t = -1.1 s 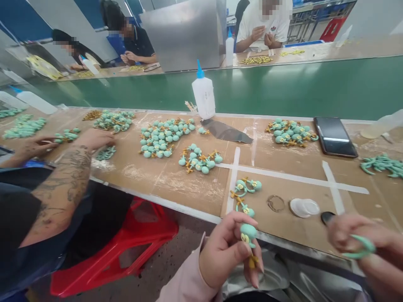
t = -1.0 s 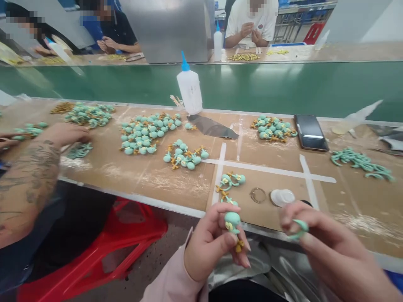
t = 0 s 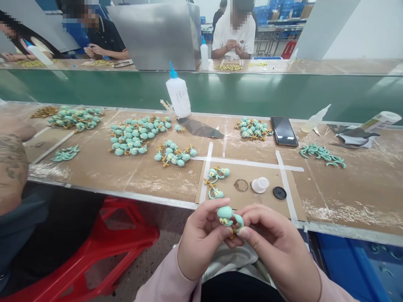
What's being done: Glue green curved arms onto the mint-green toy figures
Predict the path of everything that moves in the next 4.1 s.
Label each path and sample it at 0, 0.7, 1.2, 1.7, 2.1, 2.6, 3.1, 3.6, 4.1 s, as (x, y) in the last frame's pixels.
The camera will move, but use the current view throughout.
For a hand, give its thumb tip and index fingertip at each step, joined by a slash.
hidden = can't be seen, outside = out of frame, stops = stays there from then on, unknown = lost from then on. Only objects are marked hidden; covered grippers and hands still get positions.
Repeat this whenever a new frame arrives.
mint-green toy figure: (227, 219) (227, 222) (230, 227) (228, 232) (224, 228) (227, 235) (234, 240) (226, 223) (226, 223)
green curved arm: (239, 221) (229, 232) (234, 243) (230, 249) (224, 246) (227, 254) (235, 258) (226, 237) (227, 235)
left hand: (233, 229)/(227, 203) (233, 242)/(232, 209) (223, 265)/(226, 230) (217, 271)/(222, 234) (212, 252)/(221, 224) (216, 262)/(227, 231) (226, 274)/(235, 239) (219, 239)/(226, 217) (220, 241)/(227, 217)
right hand: (240, 229)/(239, 241) (239, 236)/(230, 241) (236, 245)/(243, 219) unknown

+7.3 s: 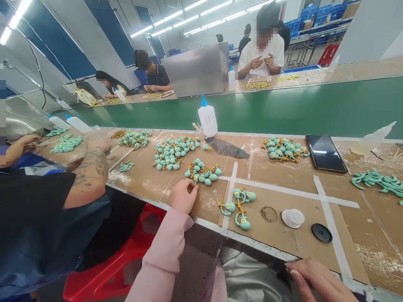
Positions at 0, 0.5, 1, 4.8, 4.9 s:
mint-green toy figure: (191, 184) (194, 186) (188, 191) hidden (252, 281)
left hand: (196, 188)/(194, 191) (195, 188)/(193, 183) (194, 193)/(190, 189) (211, 216)/(223, 222) (233, 251)/(244, 249)

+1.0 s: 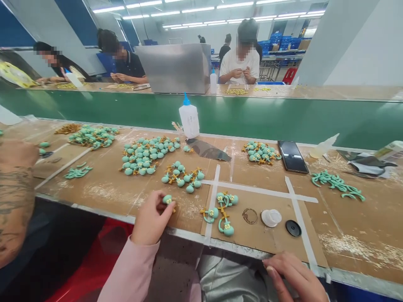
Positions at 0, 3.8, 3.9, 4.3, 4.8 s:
mint-green toy figure: (168, 201) hidden (244, 299) (239, 253) (239, 243)
left hand: (176, 203)/(170, 199) (198, 230)/(210, 235) (223, 269)/(233, 262) (243, 259)/(240, 233) (244, 249)/(237, 227)

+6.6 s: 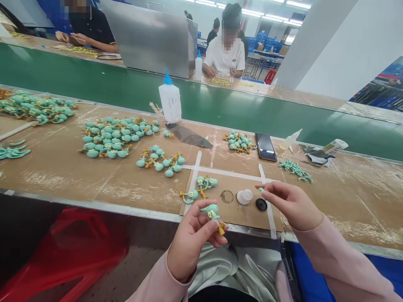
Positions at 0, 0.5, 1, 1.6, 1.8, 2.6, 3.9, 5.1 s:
mint-green toy figure: (214, 216) (224, 220) (230, 225) (224, 227) (227, 233) (256, 253) (243, 253) (197, 195)
green curved arm: (261, 190) (238, 216) (239, 222) (229, 232) (229, 239) (242, 275) (232, 274) (190, 202)
left hand: (220, 218)/(214, 205) (229, 231)/(222, 206) (232, 236)/(225, 209) (235, 245)/(232, 214) (234, 244)/(232, 223) (240, 287)/(228, 256) (235, 288)/(232, 261) (192, 186)/(194, 173)
right hand: (259, 194)/(265, 202) (242, 218)/(238, 224) (244, 229)/(243, 239) (240, 246)/(231, 243) (241, 248)/(232, 248) (240, 277)/(249, 263) (242, 271)/(242, 260) (289, 211)/(282, 207)

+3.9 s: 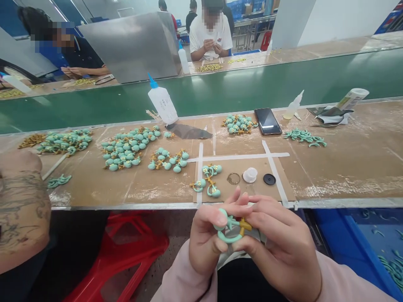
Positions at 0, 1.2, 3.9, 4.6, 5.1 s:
mint-green toy figure: (229, 221) (202, 184) stops
green curved arm: (230, 239) (199, 190) stops
mint-green toy figure: (177, 167) (177, 167) (188, 190) (189, 196) (193, 200)
green curved arm: hidden hidden (310, 162) (292, 166) (260, 163)
left hand: (228, 248)/(225, 229) (198, 176)/(197, 165) (183, 190)/(184, 182) (185, 200)/(186, 185) (191, 202)/(196, 187)
right hand: (237, 236)/(237, 228) (290, 180)/(284, 177) (309, 168)/(313, 167) (291, 171)/(293, 168) (260, 165)/(265, 170)

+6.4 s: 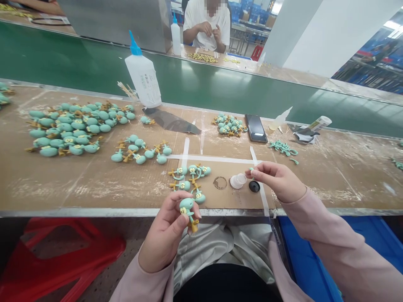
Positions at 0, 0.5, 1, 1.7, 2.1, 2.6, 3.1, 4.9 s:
mint-green toy figure: (188, 211) (192, 211) (193, 210) (218, 214) (223, 217) (223, 218) (242, 239) hidden
green curved arm: (252, 171) (249, 179) (248, 179) (232, 210) (234, 216) (228, 227) (245, 260) hidden
left hand: (189, 213)/(189, 199) (193, 214)/(194, 200) (195, 214)/(194, 198) (224, 224)/(217, 199) (229, 229)/(221, 202) (232, 232)/(228, 208) (238, 266)/(237, 231) unknown
right hand: (249, 172)/(253, 178) (247, 181)/(255, 187) (250, 181)/(257, 188) (235, 212)/(232, 218) (240, 224)/(237, 232) (240, 233)/(232, 239) (257, 275)/(240, 231) unknown

